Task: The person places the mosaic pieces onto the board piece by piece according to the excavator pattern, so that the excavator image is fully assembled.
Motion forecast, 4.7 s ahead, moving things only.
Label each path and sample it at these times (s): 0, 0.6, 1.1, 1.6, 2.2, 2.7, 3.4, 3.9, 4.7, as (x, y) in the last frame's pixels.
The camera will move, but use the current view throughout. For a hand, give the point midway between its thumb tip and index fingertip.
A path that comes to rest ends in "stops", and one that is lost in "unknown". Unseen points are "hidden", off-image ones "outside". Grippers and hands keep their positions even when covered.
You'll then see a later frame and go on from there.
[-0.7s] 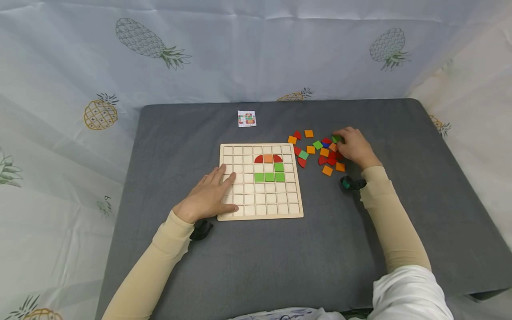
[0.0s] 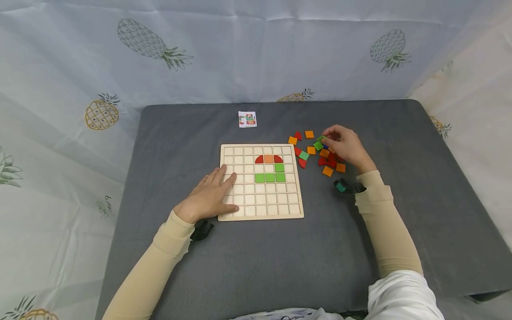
green square tile: (322, 140) (281, 146) (263, 158) (259, 168) stops
right hand: (324, 137) (284, 144) (265, 155) (257, 166) (257, 165) (284, 151) (311, 145) (299, 151) (298, 148)

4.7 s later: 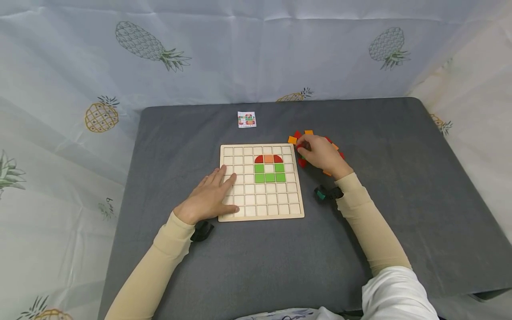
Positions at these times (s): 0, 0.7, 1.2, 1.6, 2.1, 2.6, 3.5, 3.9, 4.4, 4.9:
red quarter-circle tile: (299, 150) (277, 154) (269, 163) (270, 169) stops
right hand: (297, 148) (279, 152) (270, 162) (270, 167) (268, 169) (275, 159) (314, 144) (314, 146) (330, 141) (344, 143)

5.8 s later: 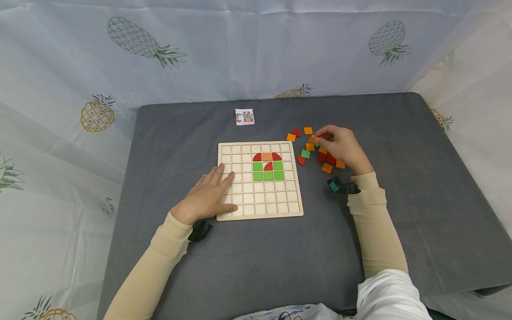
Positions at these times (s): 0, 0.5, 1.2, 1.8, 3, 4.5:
salmon square tile: (313, 140) (288, 160) (290, 174) stops
right hand: (316, 138) (291, 159) (290, 174) (288, 175) (325, 142) (334, 144)

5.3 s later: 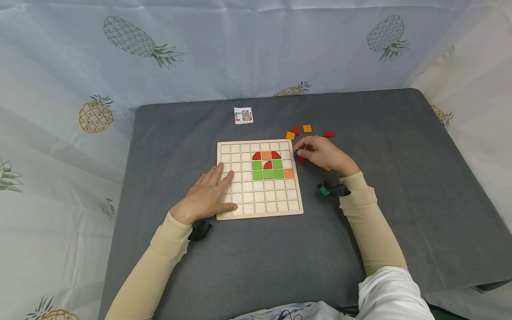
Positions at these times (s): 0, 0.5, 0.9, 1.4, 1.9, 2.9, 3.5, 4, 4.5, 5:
blue half-circle tile: (296, 155) (290, 163) stops
right hand: (298, 152) (289, 161) (287, 160) (287, 163) (301, 147) (313, 141) (315, 141) (316, 141) (310, 144) (304, 145)

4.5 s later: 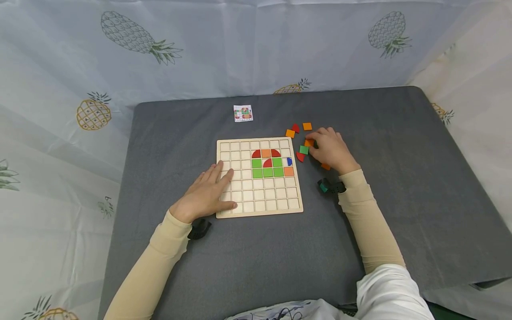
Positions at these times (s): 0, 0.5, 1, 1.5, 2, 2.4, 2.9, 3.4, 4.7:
orange square tile: (308, 142) (304, 142) (287, 164) (281, 178) (280, 182) stops
right hand: (310, 142) (304, 143) (287, 166) (281, 180) (281, 183) (279, 183) (281, 182) (318, 150) (326, 150)

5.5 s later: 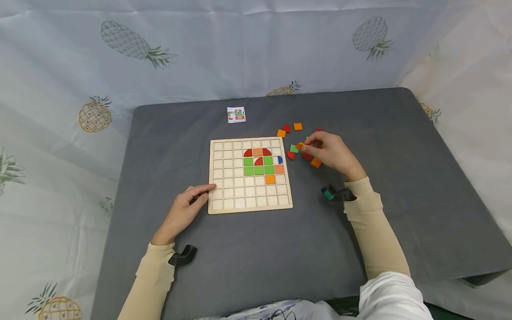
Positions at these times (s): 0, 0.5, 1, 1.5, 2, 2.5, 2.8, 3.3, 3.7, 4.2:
orange square tile: (301, 146) (266, 170) (259, 179) stops
right hand: (305, 147) (269, 169) (258, 179) (258, 180) (261, 178) (295, 162) (317, 165) (320, 167) (317, 167) (311, 163)

